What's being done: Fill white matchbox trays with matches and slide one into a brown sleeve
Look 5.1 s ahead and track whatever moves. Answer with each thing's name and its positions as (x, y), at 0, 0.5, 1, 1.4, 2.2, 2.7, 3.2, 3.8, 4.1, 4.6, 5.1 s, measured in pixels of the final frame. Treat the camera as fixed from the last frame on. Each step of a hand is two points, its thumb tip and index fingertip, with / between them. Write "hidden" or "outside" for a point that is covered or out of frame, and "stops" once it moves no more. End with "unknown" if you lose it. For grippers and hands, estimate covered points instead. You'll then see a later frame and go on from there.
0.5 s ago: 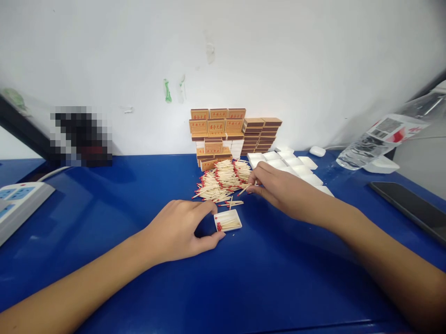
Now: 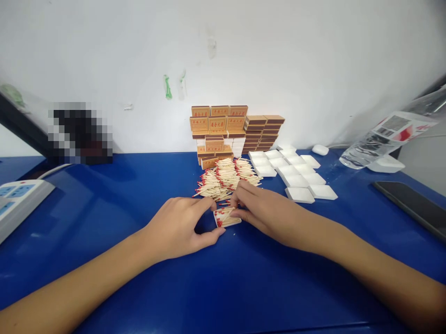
white matchbox tray: (226, 218) (227, 217) (227, 217) (227, 218) (227, 218) (227, 217) (225, 219) (226, 221) (226, 220) (231, 228) (231, 226)
small bunch of red-tipped matches: (226, 212) (225, 215) (225, 216) (225, 217) (225, 216) (226, 215) (222, 219) (221, 225) (225, 220) hidden hidden
left hand: (219, 227)/(214, 215) (220, 226)/(214, 214) (220, 227)/(215, 214) (220, 227)/(215, 215) (220, 226)/(215, 214) (221, 226)/(216, 213) (220, 227)/(215, 216) (222, 230)/(218, 220) (220, 229)/(217, 215) (221, 237)/(220, 222) (221, 236)/(219, 218)
right hand: (233, 211)/(238, 213) (239, 214)/(239, 212) (236, 213)/(240, 213) (234, 213)/(239, 215) (240, 212)/(239, 216) (238, 209)/(242, 215) (235, 216)/(234, 219) (227, 227)/(227, 231) (233, 219)/(232, 221) (240, 203)/(237, 200) (238, 204)/(238, 205)

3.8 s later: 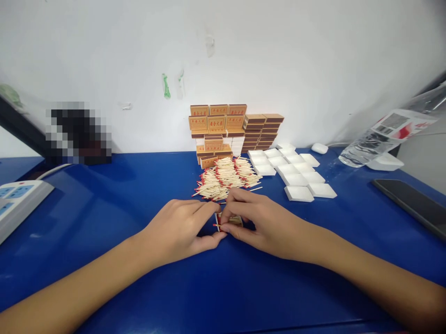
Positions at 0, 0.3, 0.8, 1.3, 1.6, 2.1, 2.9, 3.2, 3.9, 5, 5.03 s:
small bunch of red-tipped matches: hidden hidden (231, 202) (230, 205) (232, 205) (233, 205) (228, 216) stops
right hand: (227, 227)/(227, 231) (233, 219)/(231, 221) (239, 202)/(236, 199) (237, 204)/(237, 204) (238, 206)/(243, 206) (238, 206)/(243, 208) (235, 214)/(239, 218) (236, 213)/(240, 209) (241, 217)/(248, 222) (238, 216)/(240, 217) (237, 218)/(238, 219)

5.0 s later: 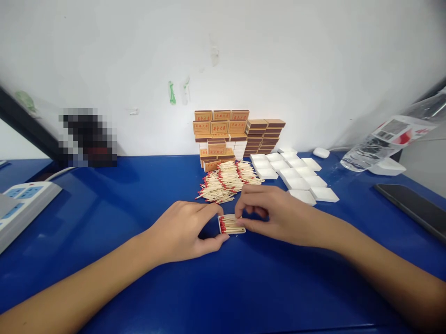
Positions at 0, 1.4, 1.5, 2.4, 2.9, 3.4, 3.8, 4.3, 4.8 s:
red-tipped match: hidden (255, 193) (255, 193) (229, 218) (228, 218) hidden hidden hidden hidden
red-tipped match: hidden hidden hidden hidden hidden hidden (257, 197) (227, 217) (227, 219)
right hand: (241, 220)/(241, 221) (259, 192)/(260, 194) (259, 192)/(260, 194) (237, 216)/(237, 220) (236, 219)/(235, 222) (248, 201)/(245, 205) (263, 197)/(266, 199) (235, 219)/(238, 222) (237, 224)/(239, 227)

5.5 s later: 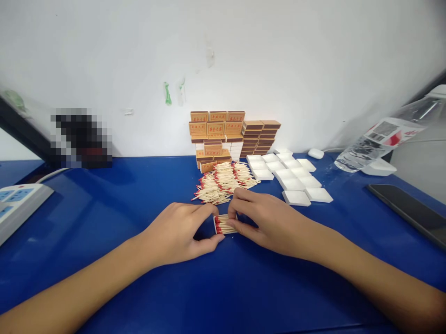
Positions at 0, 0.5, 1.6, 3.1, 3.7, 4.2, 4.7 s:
white matchbox tray: (226, 225) (224, 218) (221, 217) (237, 195) (237, 186) stops
brown matchbox sleeve: (271, 122) (271, 122) hidden (210, 190) (213, 188) (212, 185) (213, 184)
left hand: (218, 234)/(215, 222) (216, 227)/(213, 214) (212, 212)/(208, 190) (202, 199)/(207, 183) (206, 200)/(206, 182) (204, 196)/(205, 178) (204, 195)/(205, 176)
right hand: (233, 221)/(234, 224) (266, 175)/(265, 177) unknown

